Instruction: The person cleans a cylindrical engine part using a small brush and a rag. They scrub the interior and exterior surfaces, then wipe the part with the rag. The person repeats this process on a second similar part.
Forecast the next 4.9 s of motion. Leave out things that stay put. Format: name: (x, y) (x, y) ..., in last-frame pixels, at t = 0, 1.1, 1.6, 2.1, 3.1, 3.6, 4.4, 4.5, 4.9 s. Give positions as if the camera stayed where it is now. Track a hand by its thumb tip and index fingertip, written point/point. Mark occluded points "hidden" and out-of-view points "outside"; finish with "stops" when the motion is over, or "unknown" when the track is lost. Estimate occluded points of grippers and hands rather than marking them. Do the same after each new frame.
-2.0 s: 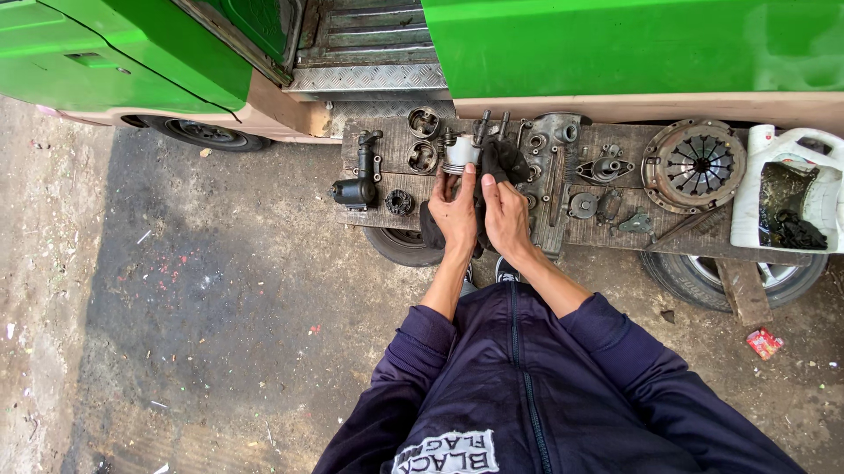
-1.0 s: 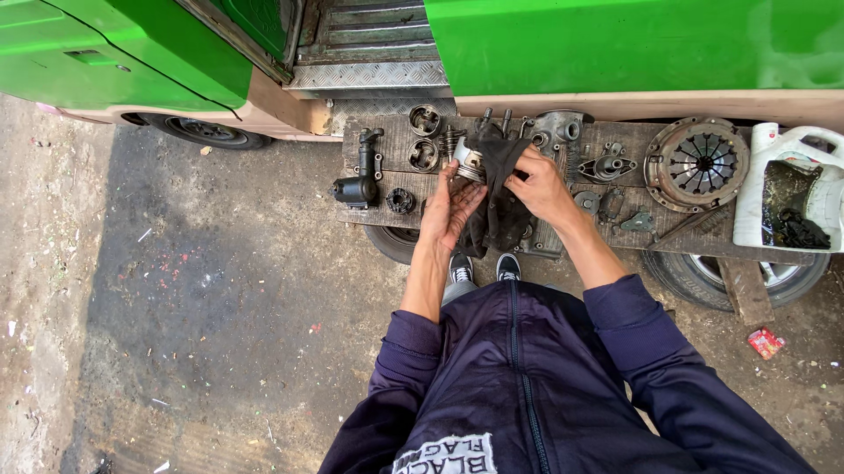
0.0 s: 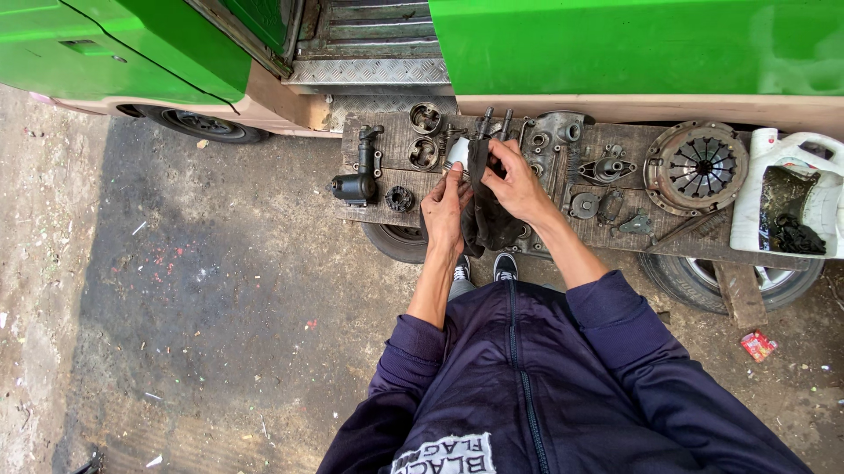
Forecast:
silver engine piston: (459, 154) (476, 154) (477, 157) (474, 156) (480, 166) stops
dark rag: (488, 204) (502, 191) (504, 190) (500, 194) stops
left hand: (454, 169)/(461, 169) (455, 166)/(477, 167) (456, 165)/(475, 164) (461, 163)/(476, 172) (496, 188)/(465, 149) (495, 188)/(465, 150) (494, 192)/(467, 145) (495, 191)/(460, 146) (492, 188)/(463, 160)
right hand: (477, 168)/(477, 153) (503, 151)/(493, 145) (500, 168)/(495, 147) (497, 157)/(502, 158) (504, 172)/(501, 151) (500, 172)/(497, 153) (503, 161)/(501, 152) (503, 162)/(502, 152) (498, 174)/(505, 165)

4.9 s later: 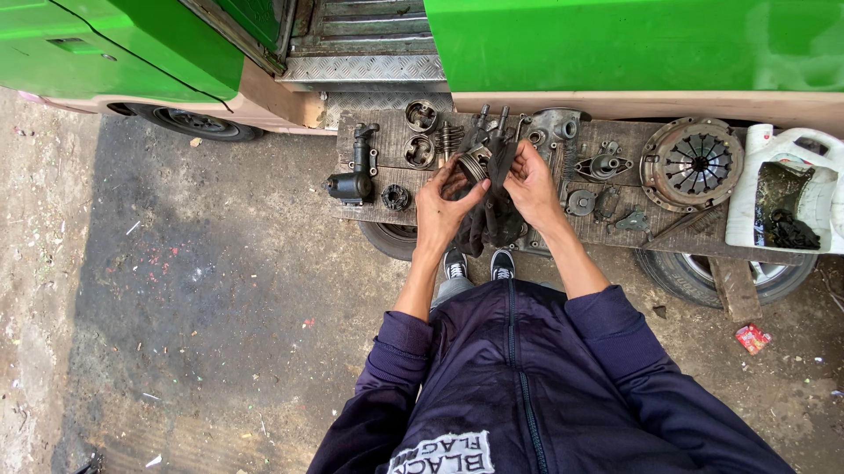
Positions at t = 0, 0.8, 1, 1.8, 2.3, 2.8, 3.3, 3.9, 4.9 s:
dark rag: (497, 195) (496, 200) (493, 200) (491, 198) (497, 199) (496, 199) (494, 201) (509, 185) (508, 180)
left hand: (487, 184)/(458, 156) (483, 195)/(462, 152) (481, 195)/(464, 149) (481, 197)/(459, 151) (486, 187)/(461, 146) (484, 187)/(460, 152) (483, 188)/(465, 153) (486, 179)/(466, 147) (461, 175)/(472, 172)
right hand: (493, 170)/(500, 161) (495, 165)/(490, 158) (489, 169)/(484, 153) (487, 168)/(481, 154) (503, 166)/(493, 154) (491, 169)/(484, 156) (493, 174)/(485, 158) (525, 150)/(510, 146) (530, 147)/(514, 143)

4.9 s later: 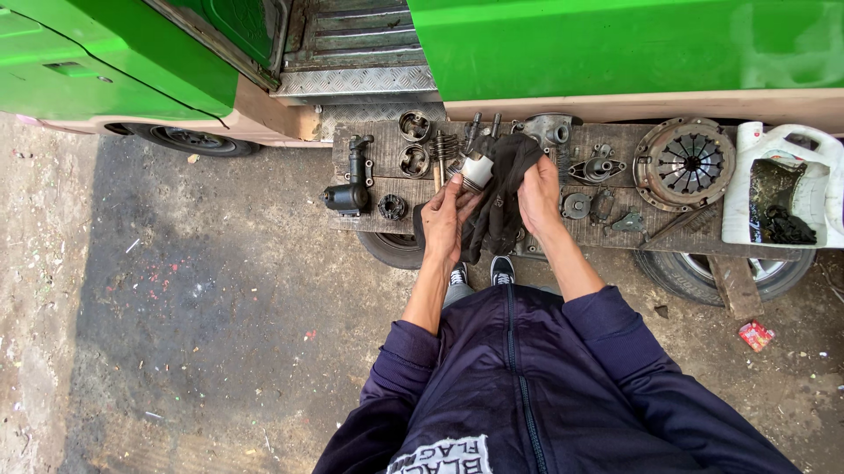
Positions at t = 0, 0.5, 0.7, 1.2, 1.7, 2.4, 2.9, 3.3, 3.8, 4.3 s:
silver engine piston: (473, 171) (469, 177) (474, 192) (474, 191) (455, 174) (438, 179) (441, 181) (427, 165) (436, 166) (451, 177)
dark rag: (502, 184) (505, 180) (500, 177) (495, 181) (499, 179) (470, 181) (488, 184) (485, 186) (474, 190) (479, 207)
left hand: (456, 181)/(467, 178) (476, 202)/(449, 168) (483, 219)/(470, 168) (479, 214)/(470, 167) (435, 179)/(449, 166) (424, 179)/(430, 168) (408, 185)/(423, 171) (391, 173)/(417, 160) (412, 170)/(431, 163) (442, 169)/(437, 152)
right hand: (523, 152)/(507, 149) (521, 159)/(507, 148) (500, 182)/(505, 178) (487, 168)/(482, 155) (534, 156)/(509, 148) (459, 209)/(452, 193) (520, 159)/(494, 142) (500, 179)/(483, 167) (469, 196)/(469, 190) (482, 187)/(466, 183)

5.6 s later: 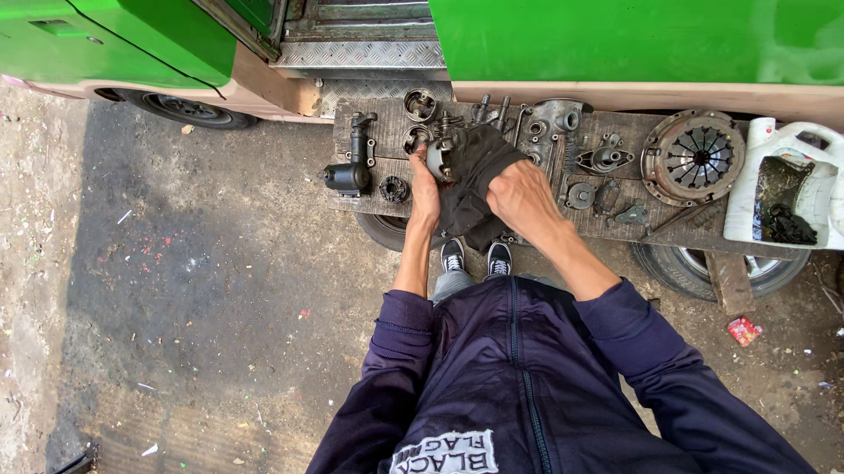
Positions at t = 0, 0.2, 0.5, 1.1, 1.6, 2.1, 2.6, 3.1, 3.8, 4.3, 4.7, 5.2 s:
silver engine piston: (444, 159) (450, 163) (449, 164) (448, 168) (455, 170) (457, 173) (454, 178) (455, 167) (461, 162) (466, 180) (456, 166) (472, 166)
dark rag: (476, 178) (477, 184) (476, 188) (488, 177) (492, 175) (494, 178) (489, 186) (485, 183) (498, 179) (485, 202) (485, 190) (489, 197)
left hand: (415, 155)/(429, 143) (426, 160)/(433, 150) (421, 154)/(449, 148) (414, 159)/(445, 151) (424, 164)/(442, 152) (428, 169)/(445, 157) (433, 176)/(452, 172) (432, 163)/(449, 159) (436, 152)/(442, 145) (445, 176)/(451, 171) (427, 157)/(441, 150) (444, 152)/(463, 162)
right hand: (494, 193)/(494, 187) (491, 195)/(491, 195) (479, 189)/(471, 175) (488, 183)/(473, 169) (492, 196)/(492, 181) (485, 186)/(484, 178) (476, 196)/(478, 190) (496, 196)/(483, 183) (496, 179)/(494, 162) (500, 205)/(487, 196) (489, 192)/(483, 174) (489, 172)/(485, 145)

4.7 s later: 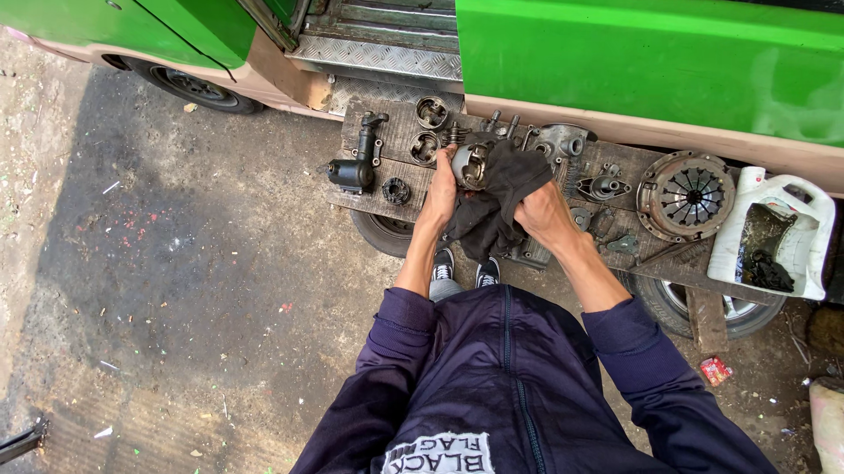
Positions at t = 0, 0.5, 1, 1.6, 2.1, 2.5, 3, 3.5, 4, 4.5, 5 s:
silver engine piston: (471, 167) (488, 168) (480, 177) (476, 174) (483, 175) (488, 179) (473, 166) (474, 166) (443, 160) (442, 156) (453, 164)
dark rag: (501, 191) (503, 198) (498, 201) (508, 184) (494, 194) (493, 199) (511, 185) (496, 194) (508, 171) (480, 187) (479, 191)
left hand: (444, 154)/(457, 150) (462, 151)/(478, 164) (462, 169)/(465, 155) (448, 148)/(484, 182) (469, 171)/(471, 163) (472, 167)/(478, 167) (442, 148)/(480, 168) (449, 155)/(457, 154) (411, 156)/(422, 144) (422, 157)/(439, 130) (434, 161)/(447, 136)
right hand: (504, 193)/(501, 175) (507, 174)/(505, 148) (502, 173)/(502, 166) (504, 164)/(503, 148) (488, 166)/(488, 150) (506, 162)/(495, 151) (529, 144)/(518, 143) (498, 161)/(497, 156) (529, 134)/(521, 126) (482, 195)/(476, 175) (484, 195)/(483, 184)

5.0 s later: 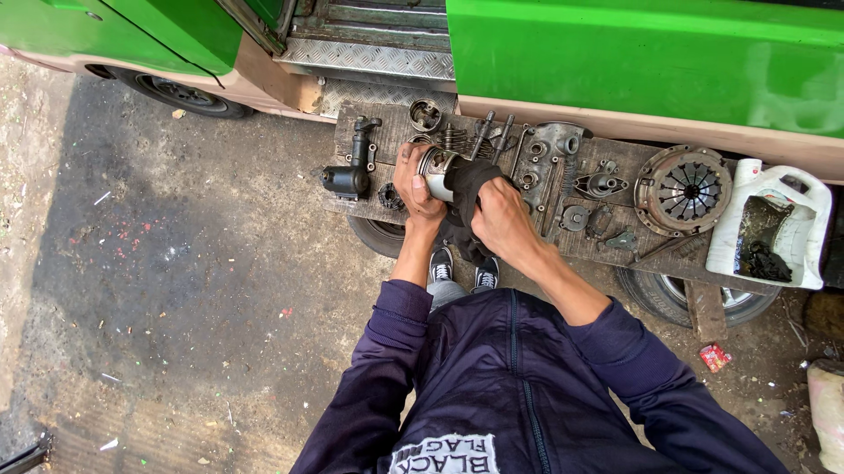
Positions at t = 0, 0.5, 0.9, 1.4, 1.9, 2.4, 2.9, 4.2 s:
silver engine piston: (440, 172) (428, 156) (436, 163) (445, 162) (461, 153) (471, 162) (461, 186) (397, 143)
dark rag: (468, 198) (486, 193) (484, 201) (464, 203) (476, 195) (489, 198) (488, 187) (438, 162)
left hand: (421, 172)/(433, 143) (398, 163)/(402, 148) (413, 159)/(415, 149) (414, 158)/(436, 138) (431, 154)/(443, 150) (470, 181)/(457, 166) (470, 211)/(452, 178) (405, 161)/(384, 130)
right hand: (473, 201)/(472, 190) (482, 188)/(490, 173) (486, 198)/(491, 178) (464, 211)/(462, 194) (477, 187)/(479, 174) (486, 176)/(489, 164) (477, 196)/(481, 178) (432, 150)/(437, 147)

